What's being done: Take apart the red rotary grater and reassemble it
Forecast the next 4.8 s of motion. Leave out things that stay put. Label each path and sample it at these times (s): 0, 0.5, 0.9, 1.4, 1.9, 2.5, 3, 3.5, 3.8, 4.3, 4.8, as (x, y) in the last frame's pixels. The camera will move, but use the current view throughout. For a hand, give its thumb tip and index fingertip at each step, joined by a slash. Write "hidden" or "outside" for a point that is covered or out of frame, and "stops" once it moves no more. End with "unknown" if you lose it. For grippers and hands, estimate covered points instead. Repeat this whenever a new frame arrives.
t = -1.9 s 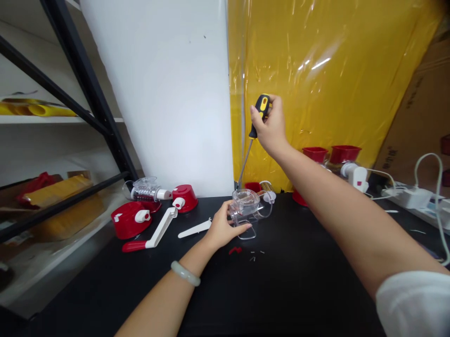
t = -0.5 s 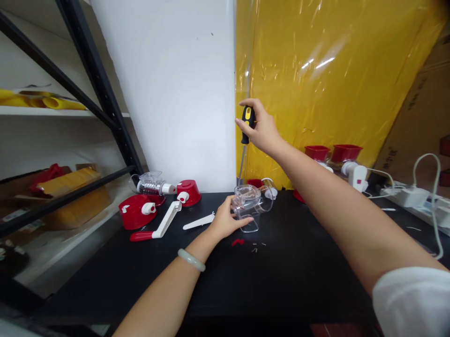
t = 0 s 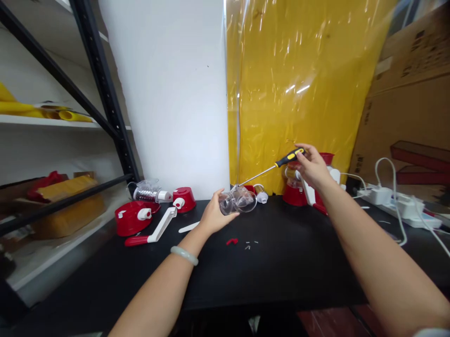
black and yellow screwdriver: (276, 165) (286, 185) (287, 186) stops
left hand: (237, 214)/(224, 189) (236, 215)/(232, 187) (238, 219)/(236, 190) stops
right hand: (295, 153)/(296, 146) (309, 175)/(308, 180) (310, 176)/(308, 176) (306, 177)/(307, 177) (311, 175)/(307, 178) (308, 176)/(304, 177) (313, 175)/(304, 180) (312, 176)/(302, 175) (311, 175)/(303, 178) (307, 178)/(303, 177) (310, 176)/(303, 180)

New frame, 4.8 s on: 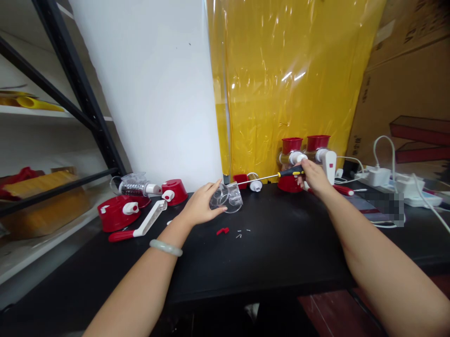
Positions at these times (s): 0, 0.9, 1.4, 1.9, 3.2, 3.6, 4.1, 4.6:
left hand: (226, 208)/(224, 178) (226, 208)/(224, 178) (225, 208)/(224, 178) (225, 209)/(224, 178) (224, 204)/(224, 177) (223, 202)/(225, 177) (221, 199)/(225, 176) (219, 198)/(225, 175)
right hand: (302, 158)/(295, 165) (307, 156)/(294, 159) (301, 160)/(297, 158) (298, 162)/(302, 161) (300, 160)/(303, 170) stops

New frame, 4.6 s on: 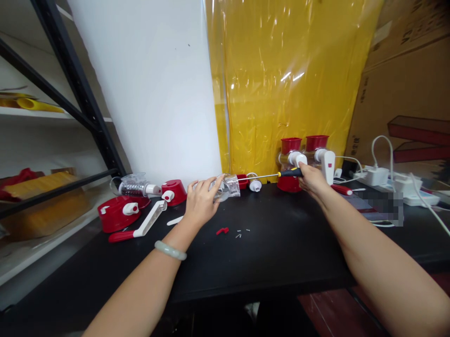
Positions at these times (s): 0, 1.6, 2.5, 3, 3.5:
black and yellow screwdriver: (278, 174) (287, 184) (289, 185) (290, 186) (289, 182)
small silver screw: (247, 229) (247, 229) hidden hidden (247, 208)
left hand: (219, 198)/(224, 176) (228, 196)/(205, 178) (250, 229)/(251, 231) (248, 220)/(248, 221) (247, 215)/(244, 208)

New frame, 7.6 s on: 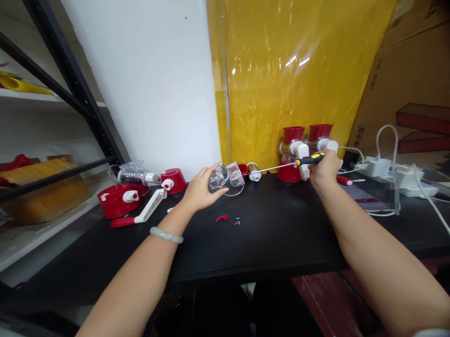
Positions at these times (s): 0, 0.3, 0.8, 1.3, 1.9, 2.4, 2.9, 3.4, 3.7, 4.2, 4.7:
black and yellow screwdriver: (295, 163) (294, 164) (292, 165) (291, 165) (291, 166) (290, 165) (284, 165) (279, 164) (277, 163) (277, 164) (279, 168)

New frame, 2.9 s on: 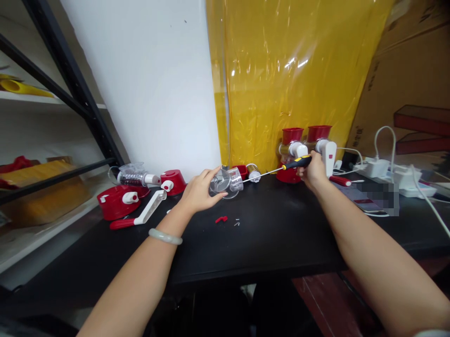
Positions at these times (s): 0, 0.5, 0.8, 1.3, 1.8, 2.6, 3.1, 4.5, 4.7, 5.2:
black and yellow screwdriver: (283, 166) (278, 165) (276, 164) (277, 165) (278, 169) (274, 171) hidden (271, 170) stops
left hand: (226, 193)/(222, 167) (222, 190)/(217, 165) (221, 189)/(215, 164) (221, 190)/(216, 165) (222, 191)/(218, 166) (218, 190)/(216, 165) stops

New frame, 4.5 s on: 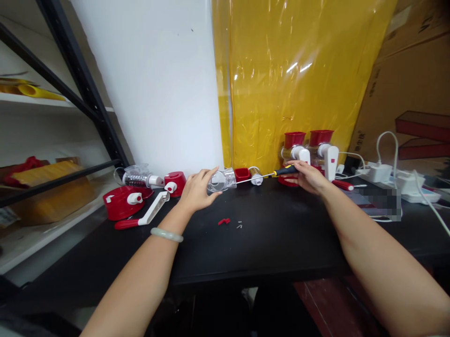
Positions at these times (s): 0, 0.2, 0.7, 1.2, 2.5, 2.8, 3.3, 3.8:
black and yellow screwdriver: (274, 173) (274, 175) (274, 174) (274, 174) (274, 174) (275, 175) (274, 175) (281, 167)
clear plastic grater housing: (221, 180) (222, 180) (222, 180) (222, 180) (222, 179) (222, 179) (222, 178) (212, 174)
left hand: (219, 191)/(219, 168) (220, 191)/(219, 167) (220, 191)/(219, 168) (220, 192)/(220, 168) (219, 191)/(219, 169) (219, 191)/(220, 170) (217, 190)/(219, 169) (214, 186)/(204, 166)
right hand: (292, 165)/(289, 165) (294, 162)/(290, 169) (294, 163)/(288, 165) (293, 165)/(290, 164) (290, 163)/(293, 173) (289, 162)/(293, 174) (289, 162)/(292, 173) (301, 157)/(302, 164)

